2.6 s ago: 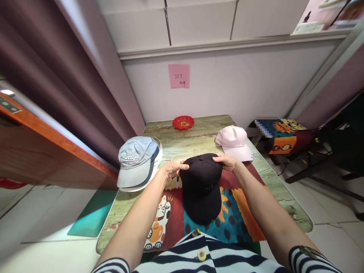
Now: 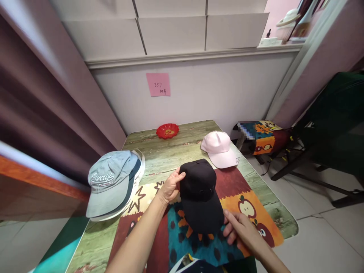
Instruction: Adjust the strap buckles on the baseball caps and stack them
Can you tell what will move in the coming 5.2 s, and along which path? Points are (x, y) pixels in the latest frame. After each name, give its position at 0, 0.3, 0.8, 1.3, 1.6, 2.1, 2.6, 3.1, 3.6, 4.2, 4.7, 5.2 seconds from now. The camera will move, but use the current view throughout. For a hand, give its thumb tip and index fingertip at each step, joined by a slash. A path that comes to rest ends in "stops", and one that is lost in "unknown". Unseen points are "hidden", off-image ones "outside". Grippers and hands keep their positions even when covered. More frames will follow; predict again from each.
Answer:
black baseball cap: (200, 193) (217, 173) (218, 146) (219, 141) (219, 142) (217, 146) (215, 150) (212, 149) (212, 149) (213, 150) (218, 152) (218, 152)
gray "Always" baseball cap: (109, 180) (109, 180) (109, 180) (109, 180) (109, 180) (109, 180) (109, 180) (109, 180) (109, 180) (109, 180) (109, 180) (117, 185)
left hand: (188, 173)/(191, 166) (208, 155)/(211, 148) (204, 149)/(201, 148) (203, 172)/(201, 166) (203, 174)/(202, 167) (201, 173)/(202, 167) (201, 175)/(201, 167) (190, 189)/(188, 178) (191, 189)/(189, 178) (190, 189)/(189, 179) (185, 205)/(186, 198) (104, 172)/(101, 167)
right hand: (222, 209)/(225, 225) (230, 199)/(234, 206) (232, 157)/(235, 164) (235, 153)/(240, 155) (233, 155)/(238, 157) unknown

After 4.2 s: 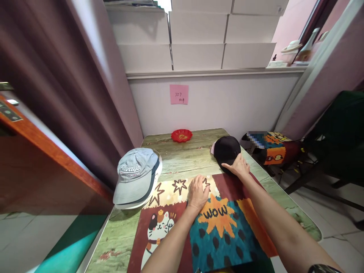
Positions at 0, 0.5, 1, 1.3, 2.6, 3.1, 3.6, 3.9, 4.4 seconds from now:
gray "Always" baseball cap: (135, 174) (135, 174) (141, 176) (140, 174) (195, 168) (199, 177) (198, 159) (196, 172) (196, 175)
left hand: (207, 187)/(205, 177) (204, 200)/(205, 193) (137, 160)/(135, 156) (142, 163)/(135, 159) (187, 156)/(185, 155) (176, 158)/(187, 160) (184, 154)/(184, 150) (184, 164)/(185, 166) (184, 166)/(184, 164)
right hand: (223, 162)/(240, 153) (210, 166)/(216, 157) (198, 168)/(197, 170) (198, 169)/(196, 170) (204, 154)/(194, 155) (210, 153)/(203, 154) (211, 153)/(212, 149) (208, 159)/(205, 163) (206, 160)/(207, 160)

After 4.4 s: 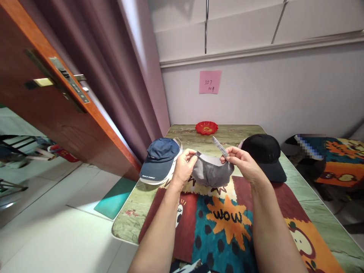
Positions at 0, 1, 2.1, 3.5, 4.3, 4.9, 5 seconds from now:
gray "Always" baseball cap: (212, 170) (216, 178) (214, 177) (215, 178) (211, 177) stops
left hand: (199, 158)/(199, 156) (210, 160)/(212, 156) (210, 159)/(207, 152) (207, 163)/(212, 159) (205, 157)/(203, 154) (205, 160)/(202, 162) (203, 158)/(200, 162)
right hand: (224, 157)/(226, 156) (210, 155)/(214, 161) (212, 152)/(216, 164) (210, 158)/(214, 166) (207, 160)/(202, 155) (205, 162)/(202, 157) (206, 162)/(205, 158)

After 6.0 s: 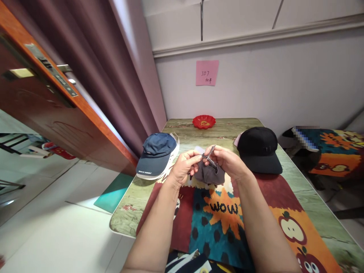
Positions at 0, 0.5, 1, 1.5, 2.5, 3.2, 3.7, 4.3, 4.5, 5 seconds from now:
left hand: (205, 156)/(204, 159) (208, 158)/(204, 157) (209, 156)/(206, 153) (210, 157)/(207, 155) (213, 161)/(210, 155) (212, 164)/(212, 158) (209, 161)/(207, 155) (209, 163)/(208, 157) (208, 163)/(207, 156) (203, 156)/(196, 154)
right hand: (212, 153)/(207, 155) (209, 152)/(207, 152) (211, 148)/(214, 151) (210, 152)/(216, 156) (211, 155)/(213, 157) (215, 159)/(215, 161) (207, 159)/(208, 151) (211, 160)/(210, 159) (208, 161)/(205, 155) (206, 161)/(205, 156)

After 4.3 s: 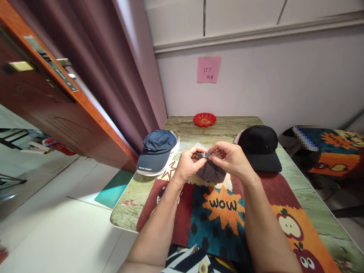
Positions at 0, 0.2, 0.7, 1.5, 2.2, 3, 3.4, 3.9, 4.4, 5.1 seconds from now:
gray "Always" baseball cap: (211, 168) (211, 169) (207, 169) (206, 168) (207, 168) (206, 168) (205, 167) stops
left hand: (209, 160)/(207, 154) (208, 160)/(207, 153) (202, 153)/(195, 151) (198, 149)/(196, 150) (201, 151)/(203, 153) (205, 156)/(204, 152) (206, 155)/(204, 151) (204, 155)/(201, 151) (202, 155)/(201, 150) (199, 153)/(196, 149)
right hand: (210, 157)/(210, 156) (208, 158)/(205, 152) (205, 158)/(205, 153) (206, 158)/(206, 154) (208, 155)/(211, 160) (205, 149)/(208, 158) (202, 150)/(205, 157) (202, 148)/(206, 158) (201, 150)/(199, 150) (197, 156)/(194, 148)

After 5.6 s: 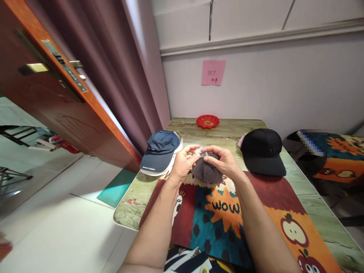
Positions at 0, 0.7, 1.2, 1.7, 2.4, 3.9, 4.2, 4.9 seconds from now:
gray "Always" baseball cap: (207, 169) (209, 167) (206, 163) (210, 171) (190, 157) (265, 143) stops
left hand: (202, 154)/(200, 147) (204, 156)/(201, 160) (200, 149)/(198, 155) (183, 144)/(202, 148) (168, 140)/(181, 134) (209, 193)/(212, 196) stops
right hand: (204, 158)/(201, 152) (214, 156)/(219, 165) (216, 178)/(218, 178) unknown

